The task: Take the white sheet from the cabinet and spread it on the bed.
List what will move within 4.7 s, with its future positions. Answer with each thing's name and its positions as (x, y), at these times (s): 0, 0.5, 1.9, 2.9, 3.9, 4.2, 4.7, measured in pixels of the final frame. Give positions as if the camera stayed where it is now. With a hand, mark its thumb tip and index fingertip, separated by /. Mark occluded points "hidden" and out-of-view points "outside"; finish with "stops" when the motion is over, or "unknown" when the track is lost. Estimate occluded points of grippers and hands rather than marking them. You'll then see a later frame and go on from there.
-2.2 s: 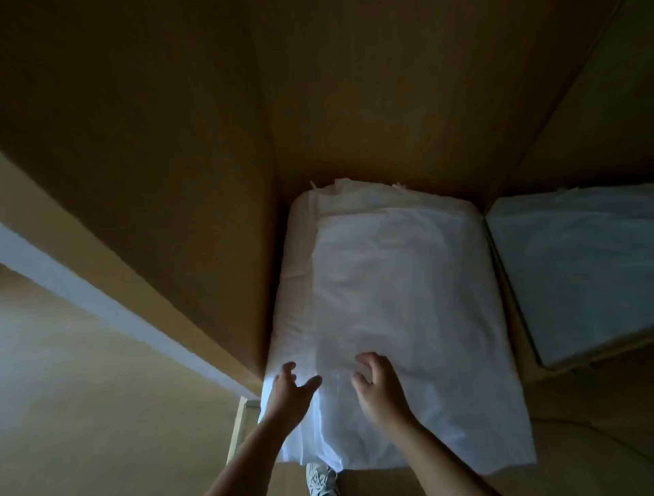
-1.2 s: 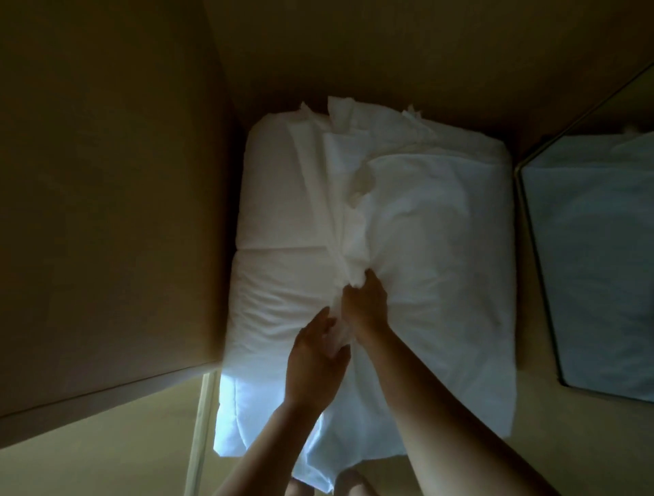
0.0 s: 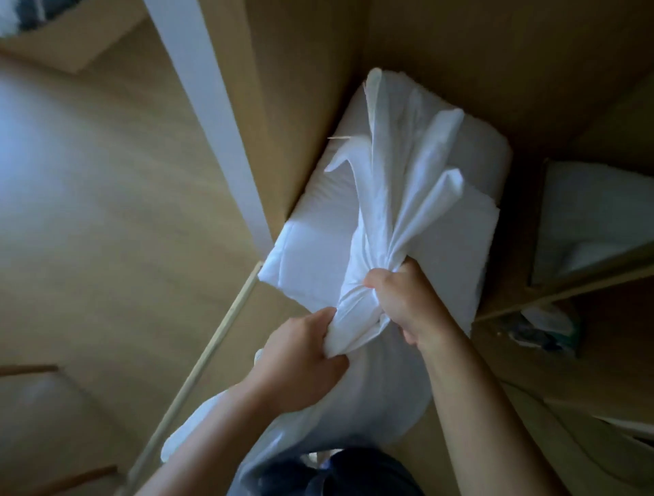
white sheet: (373, 307) (30, 337) outside outside outside outside outside
left hand: (336, 358)/(341, 333) (46, 368)/(69, 329) outside outside outside outside outside
right hand: (367, 273)/(361, 267) (104, 295)/(95, 301) outside outside outside outside outside

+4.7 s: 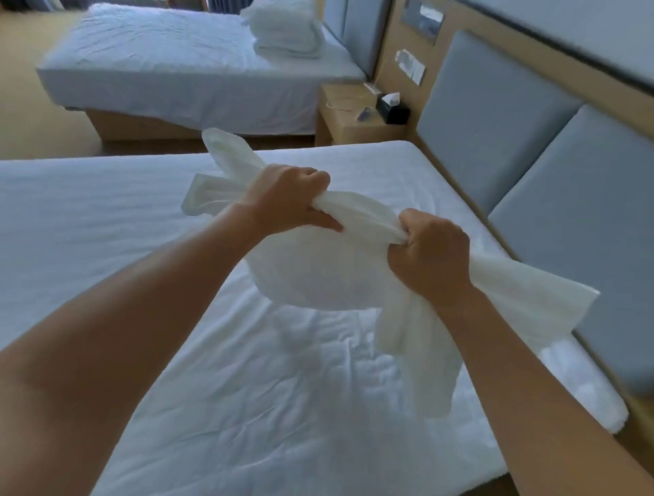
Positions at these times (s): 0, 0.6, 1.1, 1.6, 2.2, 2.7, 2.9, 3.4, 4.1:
white sheet: (353, 256) (302, 339) (295, 330) (291, 334) (224, 387) (218, 392) (271, 366) (381, 333) (337, 362)
left hand: (338, 226)/(309, 198) (236, 382)/(251, 383) (253, 373)/(270, 371) (274, 370)/(277, 374) (187, 389)/(180, 408) (253, 352)/(238, 317) (323, 323)/(314, 289) (505, 304)/(478, 296) (303, 462)/(280, 448)
right hand: (404, 245)/(408, 242) (257, 407)/(266, 385) (295, 383)/(295, 388) (286, 346)/(293, 358) (188, 452)/(187, 461) (258, 394)/(263, 403) (329, 358)/(333, 368) (503, 329)/(508, 322) (363, 428)/(349, 407)

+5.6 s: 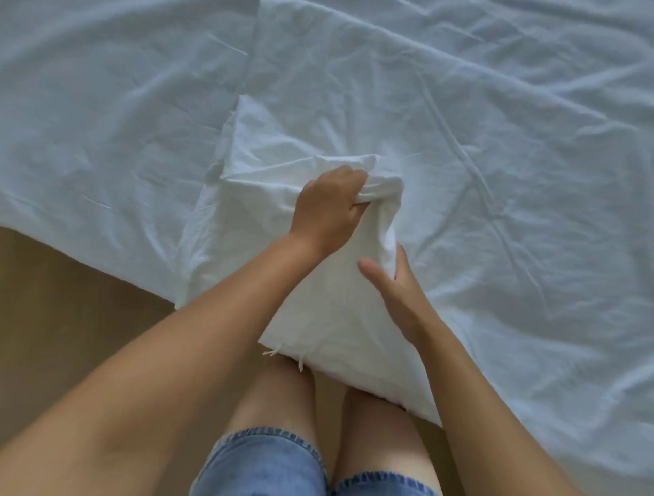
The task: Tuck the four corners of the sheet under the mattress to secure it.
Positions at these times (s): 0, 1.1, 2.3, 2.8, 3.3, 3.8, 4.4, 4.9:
white sheet: (429, 220) (456, 238) (541, 107) (566, 120) (589, 116) (621, 141) (615, 130) (627, 130)
left hand: (367, 187)/(354, 196) (399, 264)/(429, 258) (572, 50)/(582, 12) (578, 49)/(588, 7) (622, 179)/outside outside outside outside
right hand: (353, 261)/(369, 231) (438, 309)/(450, 267) (581, 55)/(618, 28) (593, 142)/outside outside outside outside outside

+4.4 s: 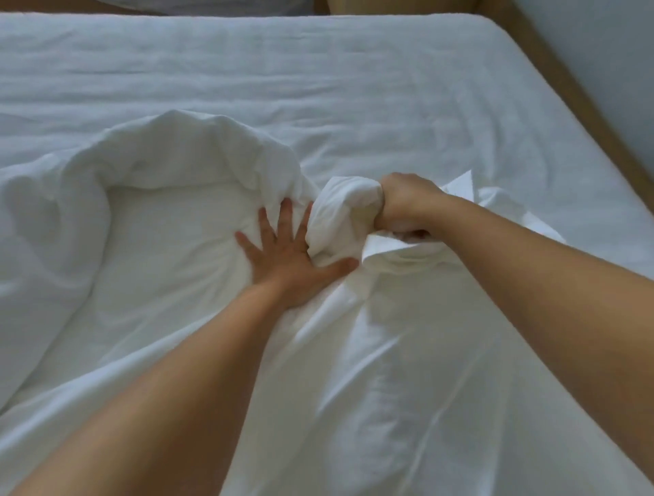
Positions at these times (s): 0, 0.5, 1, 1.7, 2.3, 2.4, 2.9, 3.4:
white sheet: (296, 332) (308, 324) (300, 403) outside hidden hidden hidden hidden
left hand: (356, 260)/(304, 195) (332, 247)/(300, 195) (291, 418)/(279, 359) unknown
right hand: (378, 227)/(381, 220) (373, 248)/(399, 217) (317, 415)/(343, 357) unknown

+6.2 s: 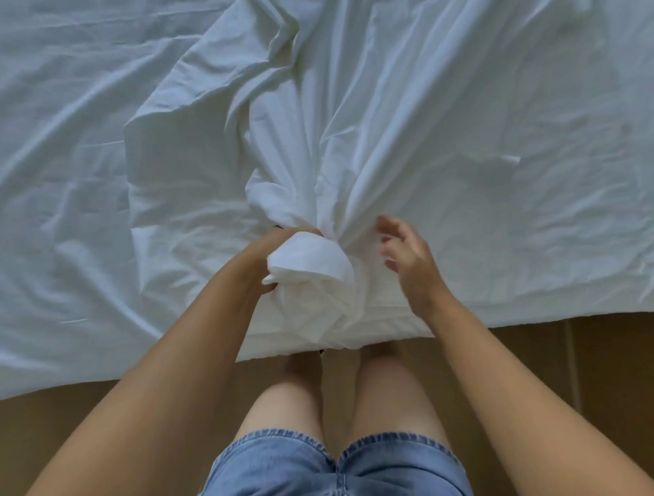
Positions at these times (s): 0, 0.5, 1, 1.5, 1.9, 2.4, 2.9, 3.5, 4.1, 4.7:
white sheet: hidden (365, 160) (406, 167) (412, 173) (430, 165) (448, 159) (425, 169) (431, 154) (302, 156) outside
right hand: (373, 235)/(365, 215) (358, 236)/(362, 241) (450, 233)/(448, 235) (443, 218)/(455, 228) (443, 199)/(430, 217) (419, 245)/(415, 238) (456, 210)/(452, 210) (425, 214)/(423, 223) (208, 197)/(218, 191) outside

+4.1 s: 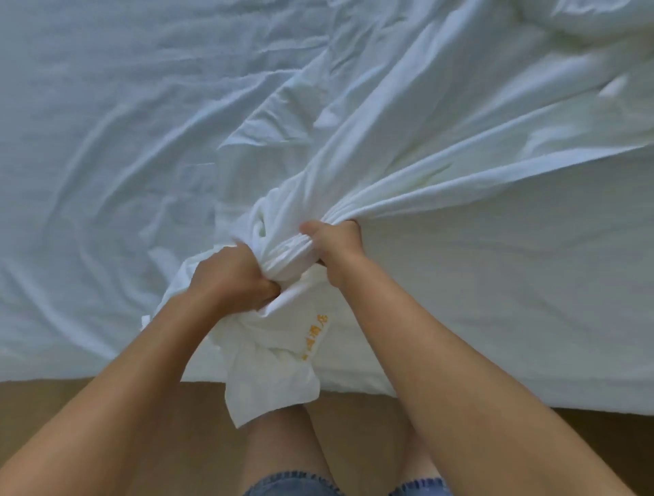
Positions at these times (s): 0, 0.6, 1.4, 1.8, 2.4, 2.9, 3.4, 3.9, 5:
white sheet: (399, 199) (33, 170) (286, 208) (333, 208) (316, 232) (307, 223) (317, 217) (324, 202) (313, 230)
left hand: (273, 285)/(258, 274) outside (313, 240)/(318, 264) (315, 237)/(318, 221) (316, 289)/(315, 290) (337, 248)/(336, 245) (316, 280)/(297, 274) (427, 233)/(405, 249) (389, 271)/(372, 237)
right hand: (300, 231)/(308, 225) outside (375, 250)/(375, 264) (418, 197)/(406, 196) (403, 225)/(386, 237) (305, 313)/(305, 308) (362, 236)/(347, 234) (457, 220)/(407, 222) (374, 331)/(371, 315)

